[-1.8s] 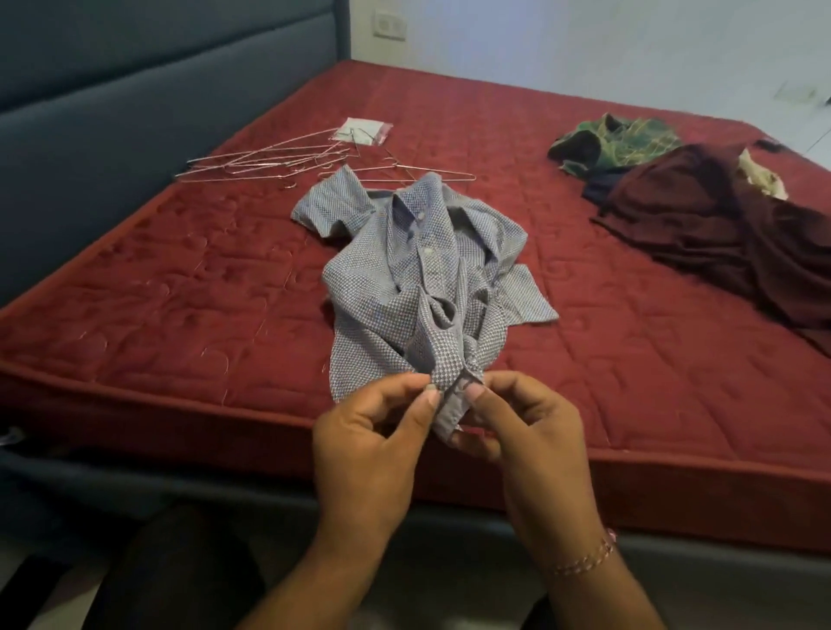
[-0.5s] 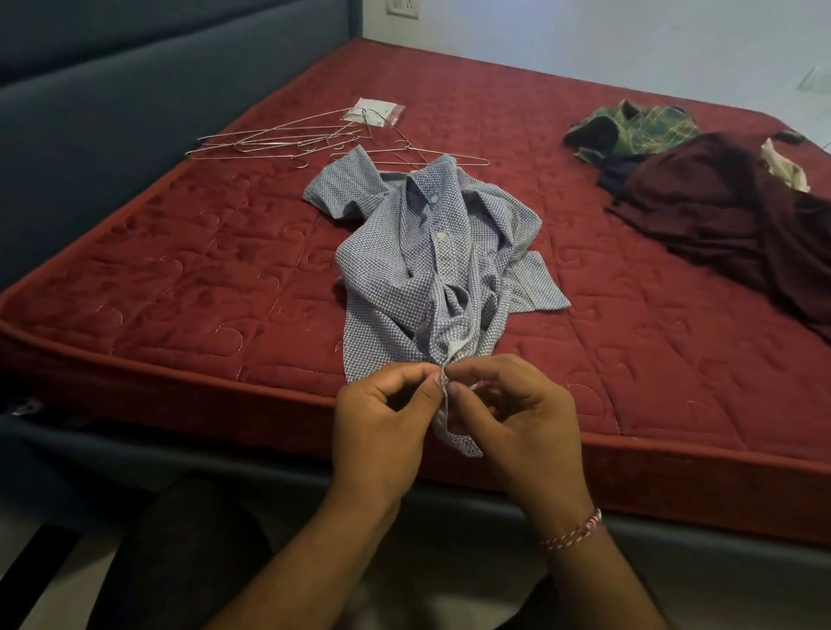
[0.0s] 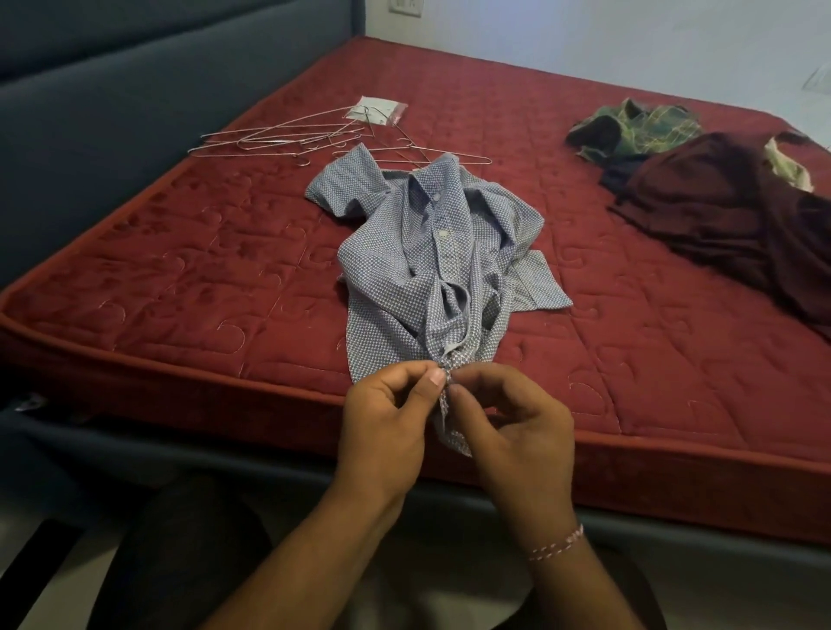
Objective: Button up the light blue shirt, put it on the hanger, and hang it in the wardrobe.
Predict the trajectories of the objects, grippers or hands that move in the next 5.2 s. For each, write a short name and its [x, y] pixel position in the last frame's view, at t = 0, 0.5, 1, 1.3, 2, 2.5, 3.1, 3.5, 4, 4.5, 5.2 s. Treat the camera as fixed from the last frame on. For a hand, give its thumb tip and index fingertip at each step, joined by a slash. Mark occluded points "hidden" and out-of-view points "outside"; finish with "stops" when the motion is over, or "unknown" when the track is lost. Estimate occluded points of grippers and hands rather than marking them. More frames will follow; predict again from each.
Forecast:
light blue checked shirt: [436, 270] [436, 270] [441, 308] [435, 308] [424, 258] [421, 260] [430, 290] [427, 290] [429, 290] [435, 298] [430, 304]
wire hanger: [267, 147] [267, 147] [267, 147] [267, 147] [267, 147] [265, 165] [245, 146] [263, 183] [283, 171] [423, 163] [415, 160]
wire hanger: [288, 136] [288, 136] [288, 136] [288, 136] [288, 136] [275, 122] [280, 128] [325, 184] [303, 190] [276, 195] [276, 195]
left hand: [438, 375]/[450, 372] [438, 381]/[430, 353] [431, 261]/[438, 226] [399, 279]/[401, 279] [275, 188]/[261, 150] [248, 219]/[224, 177] [207, 196]/[195, 210] [237, 193]/[252, 232] [272, 196]/[306, 231] [386, 256]/[379, 259] [380, 257]/[382, 259]
right hand: [457, 388]/[458, 378] [493, 332]/[491, 330] [432, 311]/[437, 302] [474, 243]/[483, 233] [358, 231]/[370, 211] [369, 217]/[380, 197] [532, 215]/[527, 218] [460, 207]/[470, 172] [448, 245]/[443, 235] [523, 286]/[504, 264] [463, 261]/[458, 178]

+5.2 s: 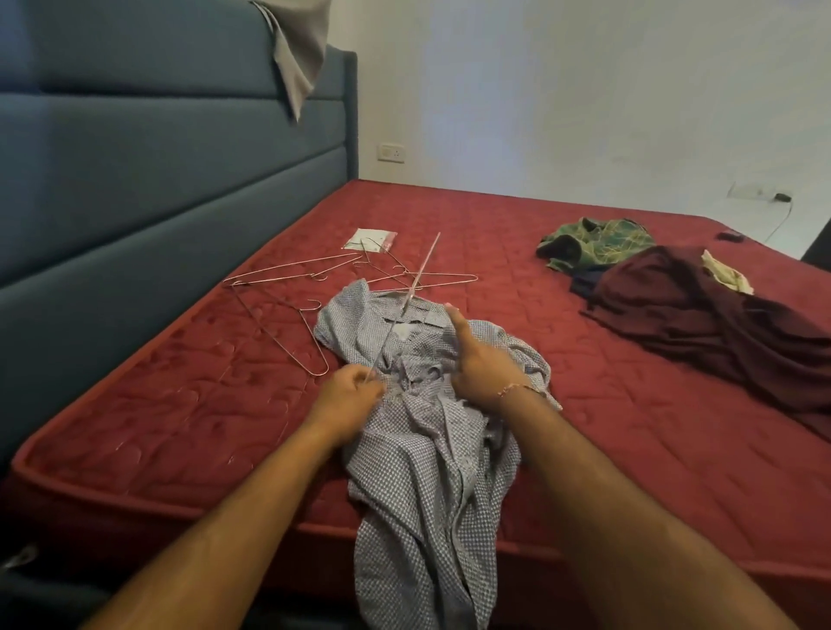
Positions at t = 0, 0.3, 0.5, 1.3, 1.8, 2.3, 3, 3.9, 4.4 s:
light blue checked shirt: [428, 422] [430, 430] [431, 425] [456, 433] [462, 433] [448, 440] [447, 437] [441, 446] [440, 444]
wire hanger: [408, 301] [359, 368] [356, 369] [343, 376] stops
left hand: [380, 380]/[382, 382] [340, 386]/[307, 366] [396, 361]/[382, 321] [472, 329]/[466, 338] [463, 359]/[473, 365] [453, 334]/[447, 337] [451, 352]/[445, 330] [418, 375]/[416, 383] [376, 361]/[380, 342]
right hand: [456, 377]/[445, 307] [511, 386]/[517, 395] [510, 335]/[520, 348] [507, 361]/[518, 336] [514, 361]/[525, 342] [497, 346]/[505, 346] [514, 345]/[522, 331] [538, 345]/[540, 354] [559, 363]/[552, 364]

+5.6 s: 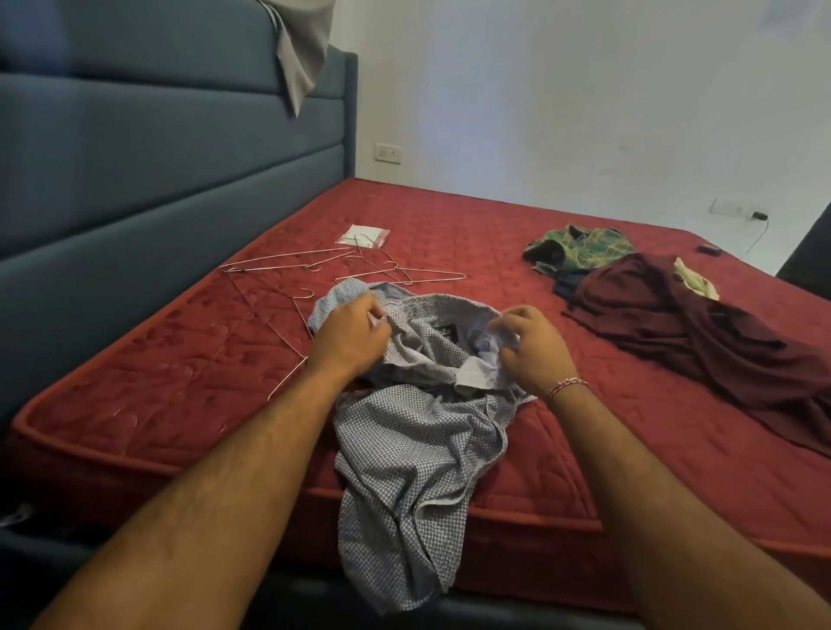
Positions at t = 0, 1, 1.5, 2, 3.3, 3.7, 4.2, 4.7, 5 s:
wire hanger: [296, 370] [395, 284] [427, 348] [474, 321] [514, 324] [499, 338] [464, 331] [427, 352] [427, 352]
left hand: [381, 322]/[379, 322] [317, 352]/[324, 348] [367, 369]/[354, 376] [424, 345]/[415, 357] [425, 314]/[426, 321] [410, 294]/[415, 298] [431, 364]/[433, 350] [447, 345]/[433, 349] [426, 362]/[423, 368]
right hand: [506, 344]/[488, 330] [511, 342]/[501, 315] [532, 342]/[510, 311] [492, 291]/[505, 328] [562, 319]/[554, 341] [527, 328]/[531, 342] [478, 367]/[493, 332] [467, 354]/[467, 357] [451, 381]/[452, 380]

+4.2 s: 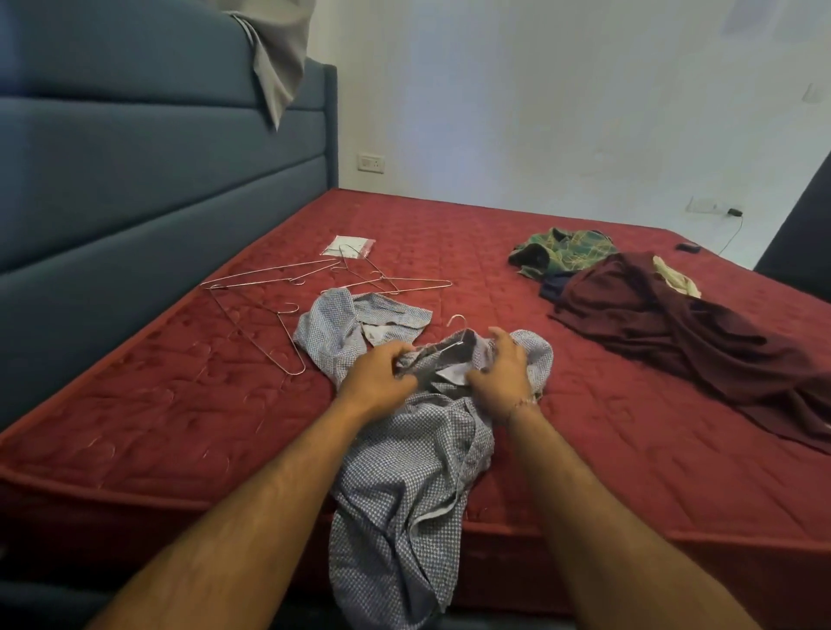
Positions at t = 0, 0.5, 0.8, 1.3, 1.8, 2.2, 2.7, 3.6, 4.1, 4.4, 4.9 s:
light blue checked shirt: [415, 429] [415, 434] [414, 443] [413, 446] [414, 447] [415, 449] [417, 451] [422, 455] stops
wire hanger: [449, 343] [412, 367] stops
left hand: [419, 376]/[420, 361] [434, 355]/[421, 360] [415, 374]/[411, 379] [421, 382]/[419, 400] [425, 383]/[422, 405] [421, 396]/[415, 413] [423, 389]/[425, 400] [437, 396]/[434, 382] [438, 399]/[436, 379] [441, 398]/[438, 381] [435, 394]/[431, 391]
right hand: [467, 376]/[480, 340] [455, 363]/[455, 367] [440, 391]/[442, 391] [431, 399]/[434, 393] [431, 400]/[433, 392] [423, 404]/[425, 396] [434, 402]/[431, 400] [443, 405]/[447, 396] [443, 409]/[448, 398] [449, 405]/[452, 398] [444, 403]/[442, 399]

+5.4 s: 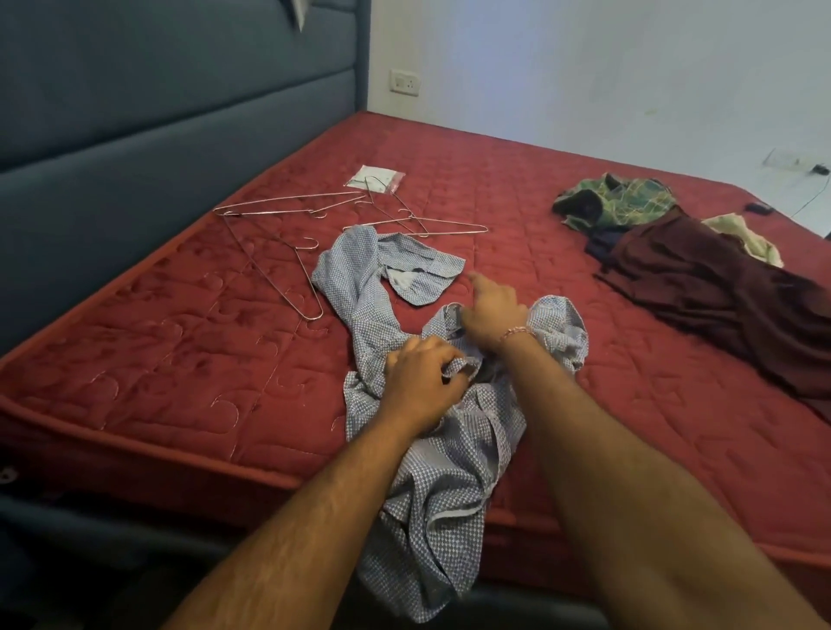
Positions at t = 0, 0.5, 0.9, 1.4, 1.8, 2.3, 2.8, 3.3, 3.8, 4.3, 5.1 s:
light blue checked shirt: [448, 422] [461, 405] [669, 84] hidden hidden hidden hidden hidden hidden hidden hidden
wire hanger: [477, 306] [499, 281] hidden hidden hidden hidden hidden hidden hidden hidden hidden
left hand: [464, 369]/[463, 357] [430, 296]/[430, 306] outside unknown
right hand: [467, 307]/[461, 288] [509, 260]/[511, 258] outside unknown

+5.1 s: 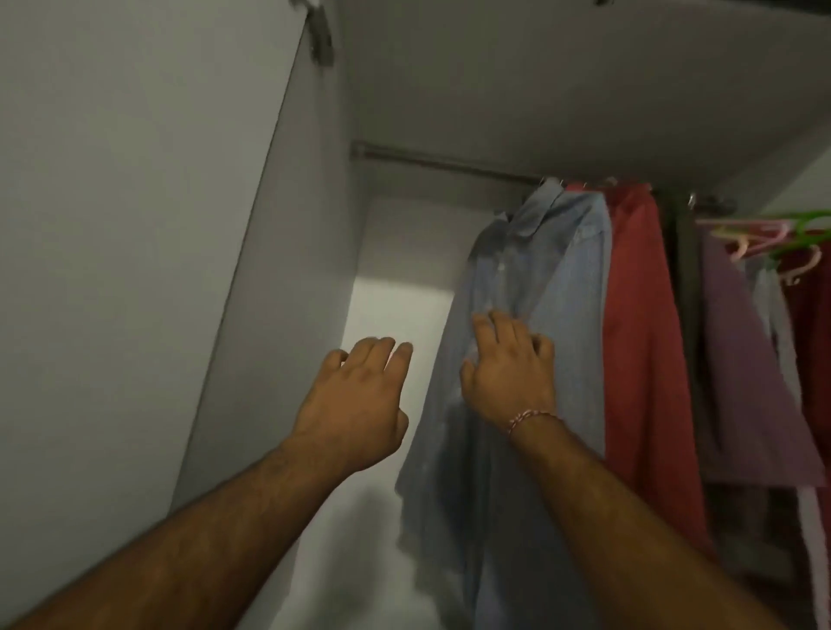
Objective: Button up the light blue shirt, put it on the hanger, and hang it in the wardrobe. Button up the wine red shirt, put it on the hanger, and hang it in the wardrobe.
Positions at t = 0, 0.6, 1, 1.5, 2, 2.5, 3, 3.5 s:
left hand: [403, 401]/[408, 338] outside unknown
right hand: [467, 360]/[480, 317] outside unknown

